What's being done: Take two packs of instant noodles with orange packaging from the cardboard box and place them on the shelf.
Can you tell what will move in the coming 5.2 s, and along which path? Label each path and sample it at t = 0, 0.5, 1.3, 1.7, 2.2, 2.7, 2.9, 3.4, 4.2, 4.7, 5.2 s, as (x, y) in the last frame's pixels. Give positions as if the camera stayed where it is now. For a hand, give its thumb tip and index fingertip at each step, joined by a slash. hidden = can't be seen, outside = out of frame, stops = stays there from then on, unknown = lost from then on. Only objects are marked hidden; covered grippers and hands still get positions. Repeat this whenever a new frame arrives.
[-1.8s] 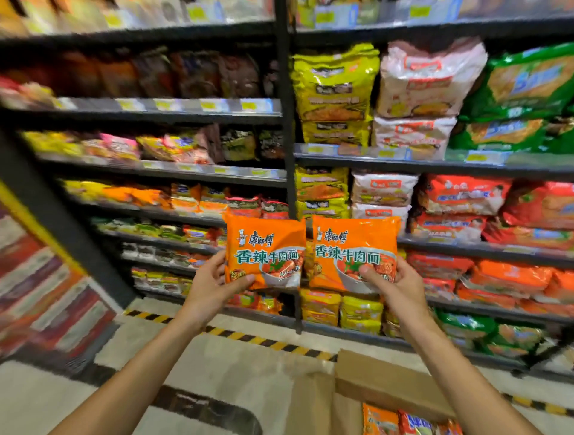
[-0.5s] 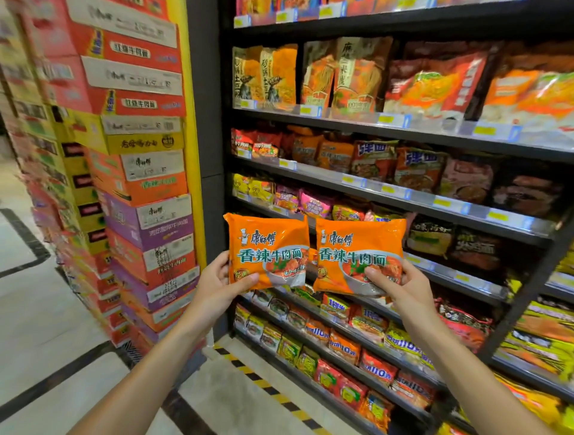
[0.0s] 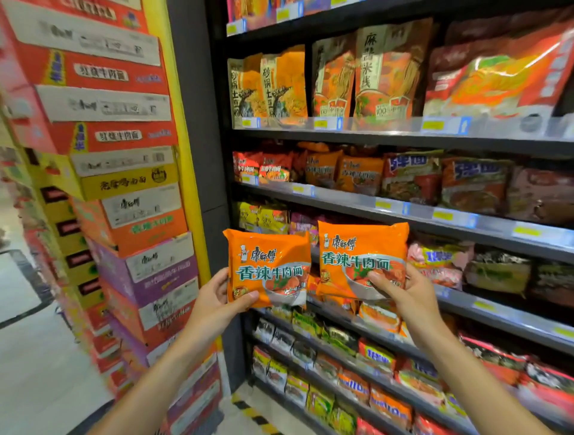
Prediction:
orange instant noodle pack: (269, 268) (275, 209) (309, 162) (320, 169) (317, 171) (316, 170) (316, 170) (316, 170) (316, 170) hidden hidden
orange instant noodle pack: (361, 261) (361, 221) (385, 191) (387, 190) (372, 181) (368, 185) (369, 181) (369, 181) (369, 181) (369, 181) hidden
left hand: (257, 290)/(248, 266) (264, 221)/(261, 207) (299, 166)/(298, 161) (308, 173)/(301, 170) (312, 174)/(310, 173) (312, 177)/(317, 179) (314, 180)/(319, 183) (313, 179)/(314, 183) (330, 224)/(342, 216) (466, 395)/(478, 374) outside
right hand: (368, 271)/(374, 256) (345, 218)/(352, 210) (352, 181)/(360, 175) (361, 176)/(366, 174) (357, 175)/(362, 181) (357, 170)/(366, 179) (341, 183)/(343, 182) (339, 181)/(348, 182) (362, 247)/(377, 233) outside unknown

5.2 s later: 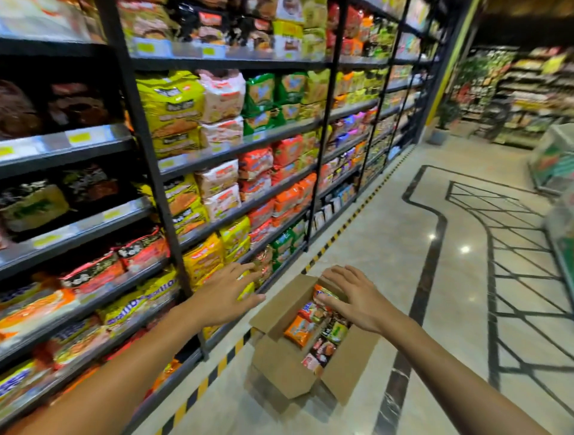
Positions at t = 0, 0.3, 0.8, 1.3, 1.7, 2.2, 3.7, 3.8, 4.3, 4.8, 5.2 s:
orange instant noodle pack: (300, 330) (300, 330) (300, 330) (300, 330) (300, 330) (300, 330) (287, 337) (287, 338) (287, 339) (287, 331) (280, 310)
orange instant noodle pack: hidden hidden hidden hidden hidden hidden (298, 326) (298, 328) (299, 332) (298, 323) (295, 300)
left hand: (267, 293)/(265, 269) (290, 271)/(288, 256) (291, 232)/(286, 228) (291, 231)/(279, 233) (297, 256)/(293, 270) (303, 308)/(297, 312) (291, 341)/(285, 338) (291, 342)/(285, 339) (290, 342)/(284, 341) (288, 332)/(284, 331) (281, 314)/(277, 310)
right hand: (322, 294)/(325, 271) (330, 265)/(333, 252) (321, 232)/(324, 227) (314, 230)/(310, 225) (320, 242)/(313, 241) (319, 291)/(312, 286) (302, 330)/(301, 326) (299, 330)/(302, 325) (301, 335)/(305, 328) (300, 325)/(303, 324) (299, 304)/(299, 302)

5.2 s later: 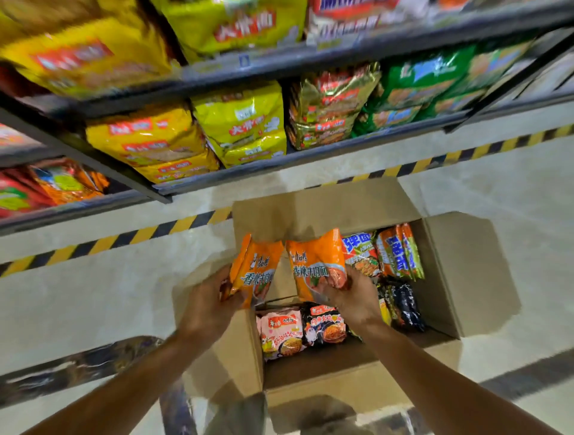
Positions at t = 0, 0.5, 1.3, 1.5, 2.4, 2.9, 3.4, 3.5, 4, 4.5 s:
orange instant noodle pack: (317, 266) (199, 289) hidden hidden hidden hidden hidden hidden hidden hidden
right hand: (316, 285)/(324, 274) (234, 380)/(281, 294) unknown

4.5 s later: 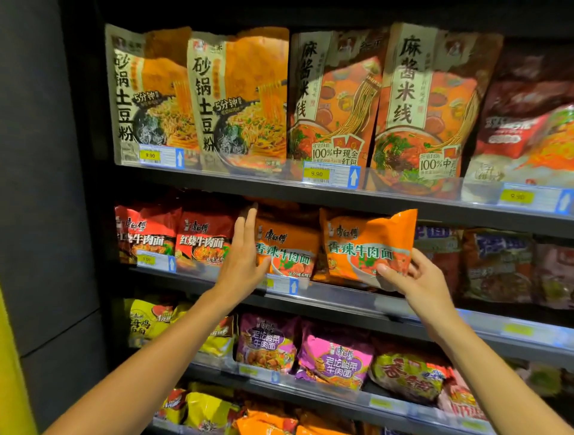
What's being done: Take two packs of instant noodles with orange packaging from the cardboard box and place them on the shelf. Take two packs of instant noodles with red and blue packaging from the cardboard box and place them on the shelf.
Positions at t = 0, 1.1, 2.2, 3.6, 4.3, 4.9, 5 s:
orange instant noodle pack: (366, 248) (351, 258) (351, 258) hidden hidden hidden hidden
left hand: (271, 257)/(254, 213) (287, 286)/(290, 264) (412, 338)/(413, 322) unknown
right hand: (380, 268)/(384, 250) (356, 287)/(348, 272) (504, 391)/(502, 356) unknown

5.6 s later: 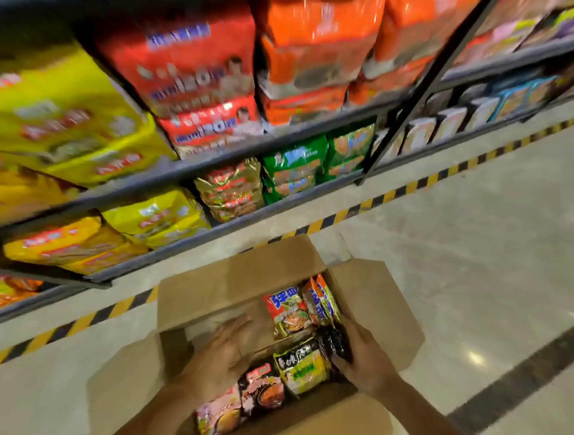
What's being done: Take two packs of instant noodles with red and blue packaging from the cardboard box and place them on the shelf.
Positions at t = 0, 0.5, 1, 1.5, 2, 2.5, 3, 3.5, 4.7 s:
red and blue instant noodle pack: (288, 311) (288, 311) (288, 311) (286, 311) (285, 314) (251, 320) outside hidden hidden
orange, green and blue instant noodle pack: (317, 302) (317, 302) (317, 302) (314, 306) (314, 302) (294, 310) (175, 341) hidden hidden
left hand: (256, 352)/(257, 318) (274, 344)/(273, 324) (269, 341)/(266, 323) (287, 323)/(263, 312) (286, 325)/(275, 320) (234, 338)/(234, 320) outside unknown
right hand: (331, 350)/(341, 312) (315, 334)/(328, 310) (319, 320)/(324, 309) (310, 326)/(322, 313) (317, 322)/(325, 310) (304, 317)/(308, 305) (211, 338)/(244, 304) unknown

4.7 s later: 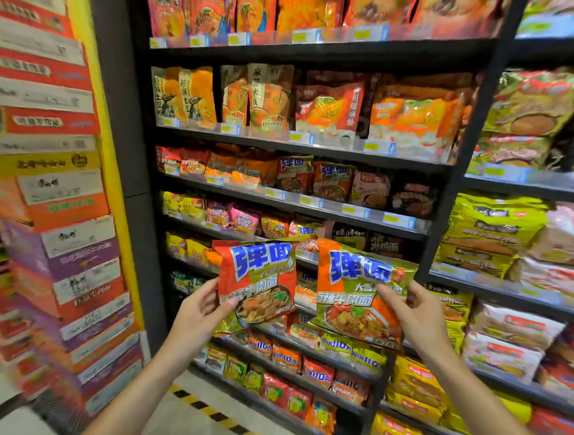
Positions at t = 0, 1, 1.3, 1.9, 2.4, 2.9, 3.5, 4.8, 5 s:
red and blue instant noodle pack: (257, 283) (269, 190) (278, 177) (290, 174) stops
orange, green and blue instant noodle pack: (361, 293) (324, 200) (326, 193) (326, 188) (327, 183) stops
left hand: (238, 298)/(234, 275) (257, 191)/(258, 183) (266, 178)/(268, 176) (276, 174)/(272, 176) (271, 172)/(268, 169) (278, 182)/(280, 182) (282, 184)/(281, 182) (286, 303)/(303, 301) (315, 352)/(337, 343)
right hand: (378, 287)/(381, 287) (334, 194)/(335, 192) (336, 188)/(337, 186) (336, 180)/(338, 183) (336, 173)/(342, 181) (335, 182)/(345, 186) (314, 188)/(322, 197) (321, 336)/(339, 322) (366, 412)/(391, 394)

